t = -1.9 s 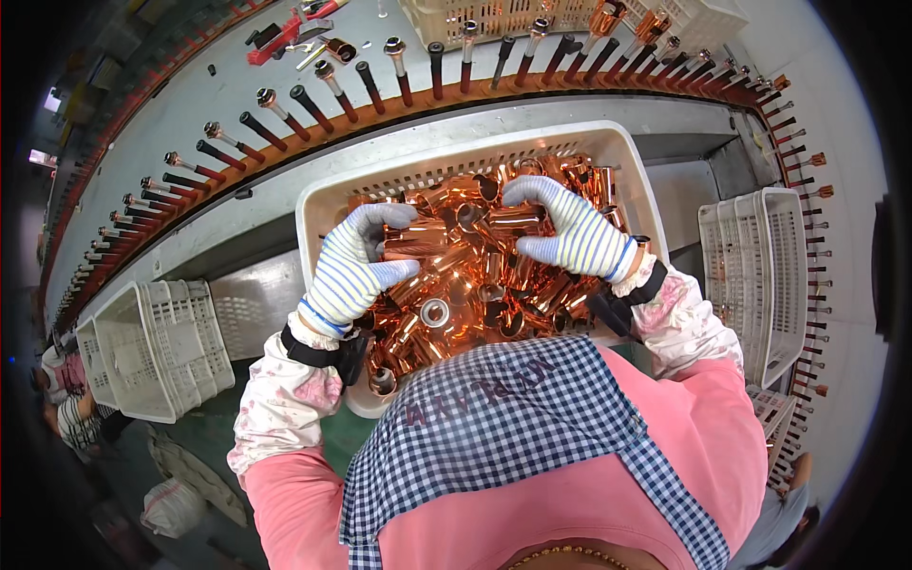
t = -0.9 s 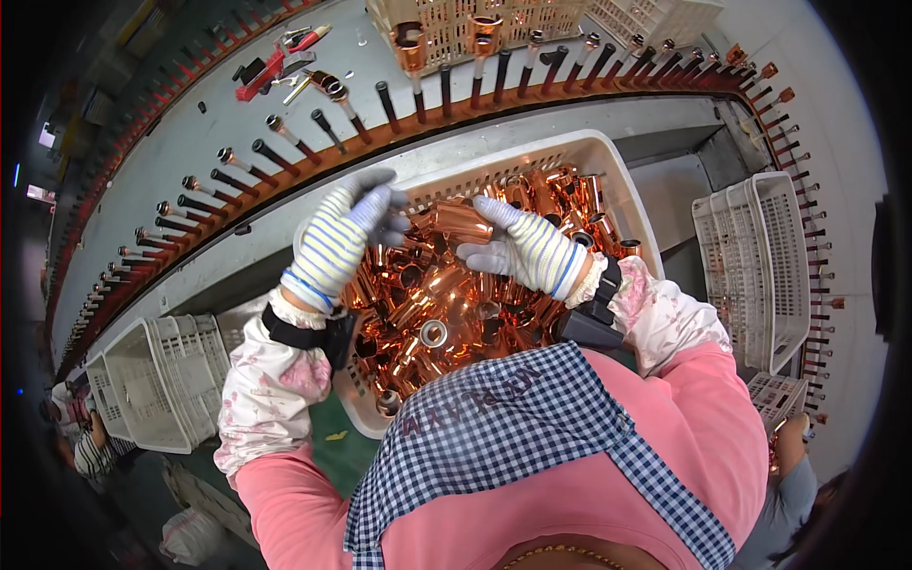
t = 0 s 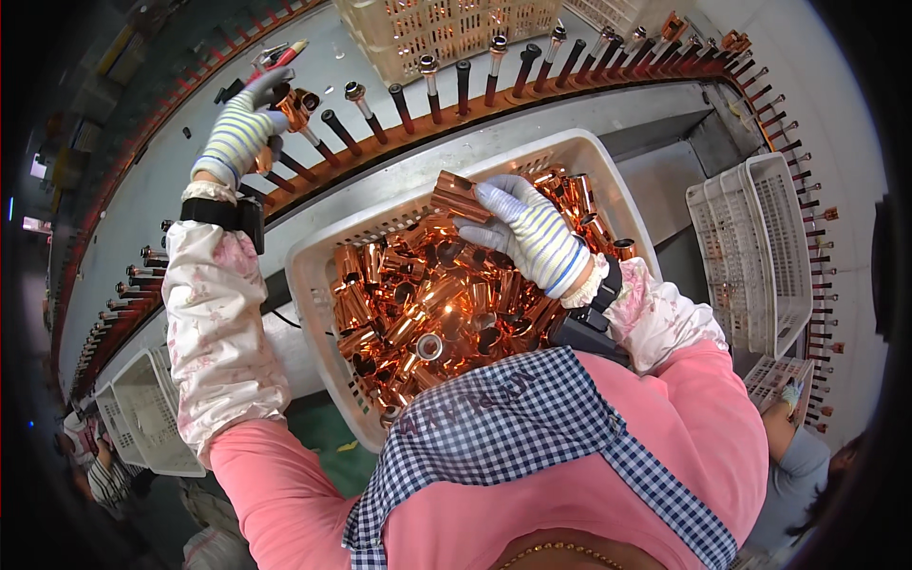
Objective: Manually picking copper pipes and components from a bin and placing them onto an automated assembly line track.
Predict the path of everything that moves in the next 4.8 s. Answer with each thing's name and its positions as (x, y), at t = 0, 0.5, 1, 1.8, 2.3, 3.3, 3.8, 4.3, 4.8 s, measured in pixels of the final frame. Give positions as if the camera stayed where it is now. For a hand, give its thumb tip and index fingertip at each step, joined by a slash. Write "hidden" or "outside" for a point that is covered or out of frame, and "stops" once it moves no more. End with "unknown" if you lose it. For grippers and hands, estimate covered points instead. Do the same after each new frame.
shiny copper tube bunch: (462, 198) (478, 193) (476, 187) (477, 174) (492, 163) (560, 122) (579, 114) (563, 124) (556, 122)
shiny copper tube: (264, 157) (271, 229) hidden hidden hidden hidden hidden hidden hidden
shiny copper tube: (296, 108) (262, 179) (420, 279) hidden hidden hidden hidden hidden hidden
shiny copper tube: hidden hidden (703, 42) (703, 42) (703, 42) (388, 279) hidden hidden hidden
shiny copper tube: hidden hidden hidden (642, 23) (642, 23) (642, 23) (642, 23) (253, 120) (217, 166)
shiny copper tube: hidden hidden hidden (678, 26) (678, 26) (678, 26) (678, 26) (678, 26) (260, 116)
left hand: (281, 123)/(290, 71) (280, 177)/(271, 161) (422, 293)/(420, 259) (305, 191)/(261, 156) (352, 90)/(319, 44) (392, 281)/(371, 257) (317, 142)/(287, 100) (249, 81)/(255, 82) (223, 131)/(227, 136)
right hand: (487, 185)/(479, 185) (503, 191)/(487, 184) (509, 186)/(480, 184) (506, 174)/(488, 168) (520, 167)/(501, 161) (583, 141)/(563, 129) (603, 129)/(579, 118) (584, 130)/(564, 132) (562, 138)/(575, 120)

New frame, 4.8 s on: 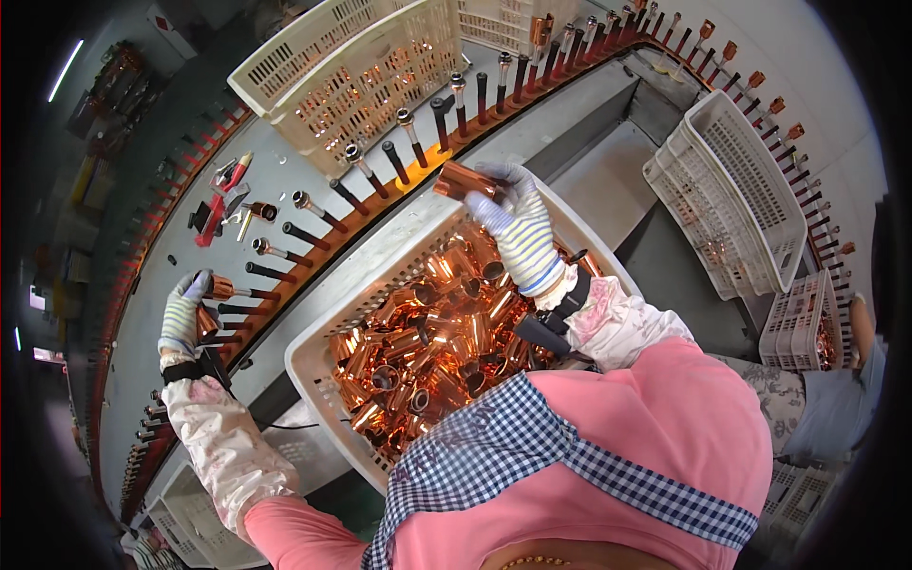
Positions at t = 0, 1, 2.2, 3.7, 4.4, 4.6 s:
shiny copper tube bunch: (466, 184) (455, 215) (442, 278) (477, 226) stops
shiny copper tube: (205, 321) (269, 404) hidden hidden hidden hidden
shiny copper tube: (218, 288) (279, 364) hidden hidden hidden hidden
shiny copper tube: (540, 31) (540, 31) (261, 218) hidden hidden hidden
shiny copper tube: hidden hidden hidden (498, 54) (271, 249) (246, 272)
left hand: (204, 274)/(209, 276) (266, 378)/(268, 354) (281, 205)/(250, 184) (349, 169)/(338, 151) (263, 253)/(254, 242) (252, 278)/(244, 272)
right hand: (474, 198)/(484, 172) (464, 245)/(480, 186) (441, 299)/(441, 257) (472, 239)/(473, 210) (504, 207)/(477, 219) (498, 205)/(475, 212)

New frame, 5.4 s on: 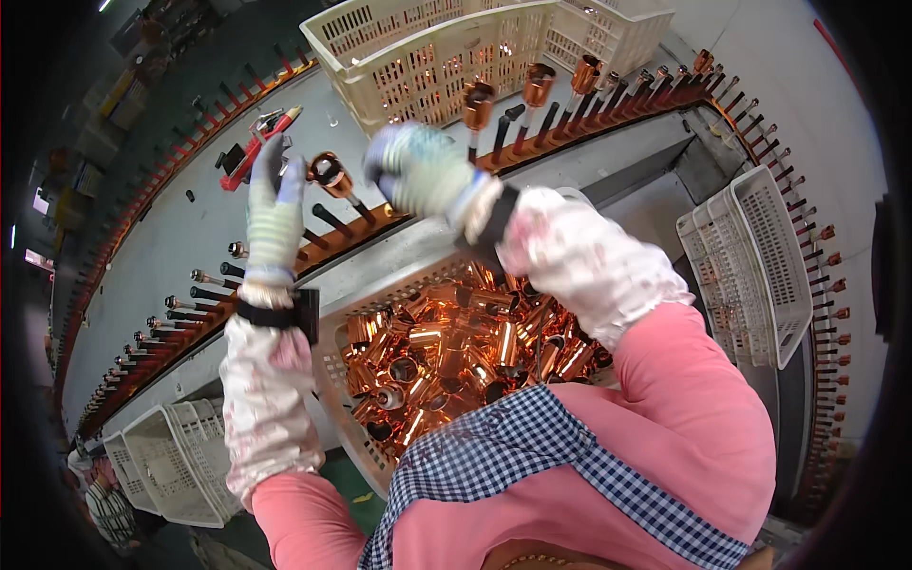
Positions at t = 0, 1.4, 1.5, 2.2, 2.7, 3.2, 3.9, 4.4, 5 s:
shiny copper tube: hidden (379, 165) (368, 177) (553, 282) hidden hidden hidden hidden hidden
shiny copper tube: hidden hidden hidden hidden hidden hidden (277, 215) (374, 295) (419, 324)
left hand: (297, 164)/(284, 140) (421, 328)/(408, 303) (411, 330)/(398, 298) (347, 378)/(328, 351) (379, 379)/(382, 347) (402, 369)/(399, 355) (282, 184)/(260, 160) (385, 235)/(384, 213) (394, 280)/(409, 250)
right hand: (385, 192)/(376, 191) (395, 151)/(393, 122) (364, 158)/(363, 130) (557, 291)/(544, 276) (552, 327)/(541, 310) (529, 361)/(518, 345) (576, 258)/(581, 214) (579, 257)/(582, 213) (584, 259)/(586, 215)

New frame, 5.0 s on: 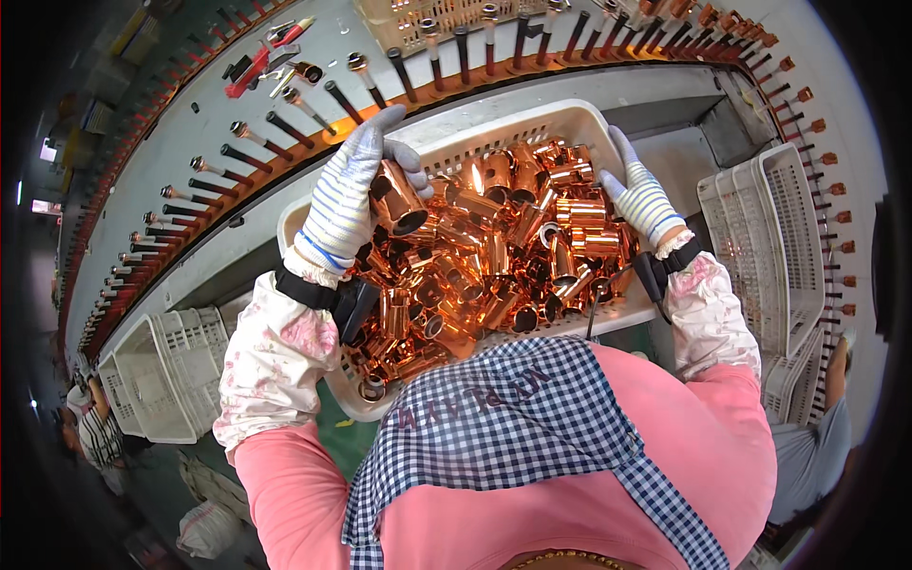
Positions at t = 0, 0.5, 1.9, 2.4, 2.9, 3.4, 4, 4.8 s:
shiny copper tube: hidden hidden (368, 34) (293, 89) (315, 131) (421, 303) hidden hidden
shiny copper tube: hidden hidden outside outside (331, 65) (551, 139) (551, 193) (540, 142)
left hand: (371, 130)/(399, 116) (384, 161)/(392, 140) (386, 179)/(377, 133) (337, 38)/outside (318, 107)/(315, 109) (413, 258)/(411, 239) (365, 28)/outside (403, 136)/(342, 49)
right hand: (606, 175)/(612, 128) (602, 165)/(607, 128) (596, 167)/(599, 117) outside (330, 79)/(323, 63) (528, 140)/(526, 120) (551, 200)/(540, 174) (586, 119)/(553, 130)

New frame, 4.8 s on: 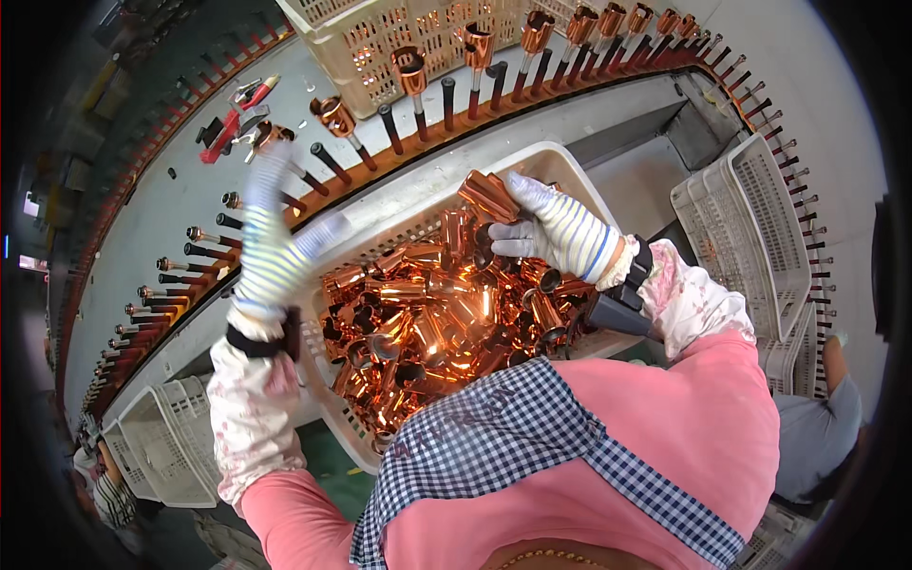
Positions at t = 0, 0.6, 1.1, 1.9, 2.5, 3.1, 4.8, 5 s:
white perforated plastic basket: (463, 302) (463, 302) (463, 302) (463, 302) (463, 302) (463, 302) (450, 295) (462, 282)
shiny copper tube: (489, 197) (462, 174) (436, 192) hidden hidden hidden hidden hidden
shiny copper tube: (271, 140) (255, 171) hidden hidden hidden hidden hidden hidden
shiny copper tube: (333, 115) (333, 115) (333, 115) (276, 225) (230, 270) (292, 261) hidden hidden
left hand: (349, 225)/(289, 149) (268, 166)/(258, 159) (392, 330)/(394, 254) (272, 253)/(265, 241) (159, 225)/(179, 231) (293, 272)/(303, 252) (304, 372)/(296, 359) (332, 367)/(318, 348)
right hand: (516, 177)/(495, 187) (474, 182)/(472, 153) (435, 212)/(440, 172) (303, 201)/(258, 150) (221, 226)/(201, 189) (254, 226)/(246, 213) (652, 263)/(642, 271) (618, 276)/(607, 284)

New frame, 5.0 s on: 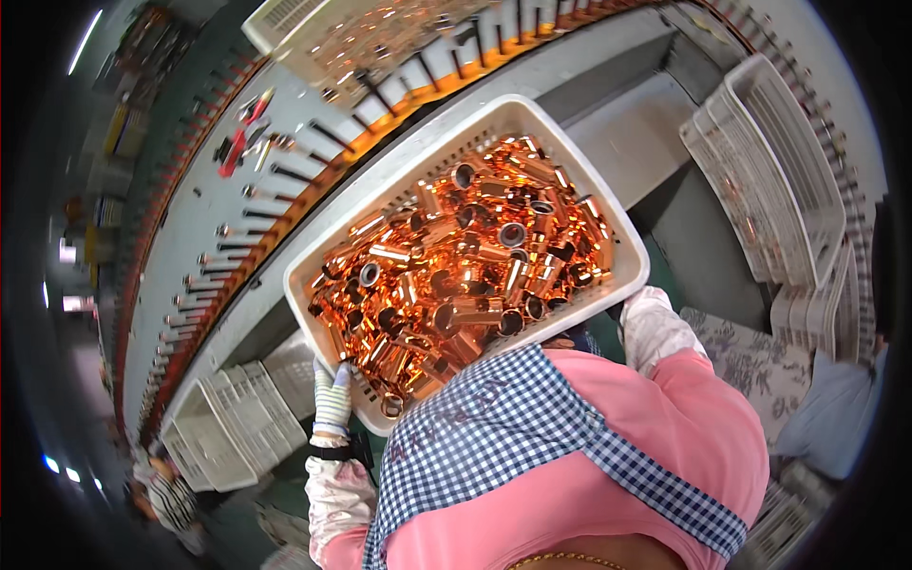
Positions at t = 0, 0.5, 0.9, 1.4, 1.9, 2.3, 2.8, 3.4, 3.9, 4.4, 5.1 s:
white perforated plastic basket: (463, 264) (468, 295) (481, 304) (592, 411) (682, 501) (676, 537) (670, 561) outside outside (683, 553) (493, 395)
left hand: (344, 367)/(327, 349) (329, 348)/(319, 314) (357, 304)/(349, 297) (553, 433)/(553, 402) (713, 537)/(717, 528) outside outside outside outside unknown
right hand: (619, 247)/(608, 254) (632, 362)/(622, 351) (574, 430)/(572, 415) (564, 483)/(569, 470) (603, 522)/(610, 513) (626, 523)/(634, 514) (642, 523)/(653, 517) (648, 529)/(659, 527) (647, 533)/(657, 536) (564, 524)/(566, 518) (632, 415)/(608, 394)

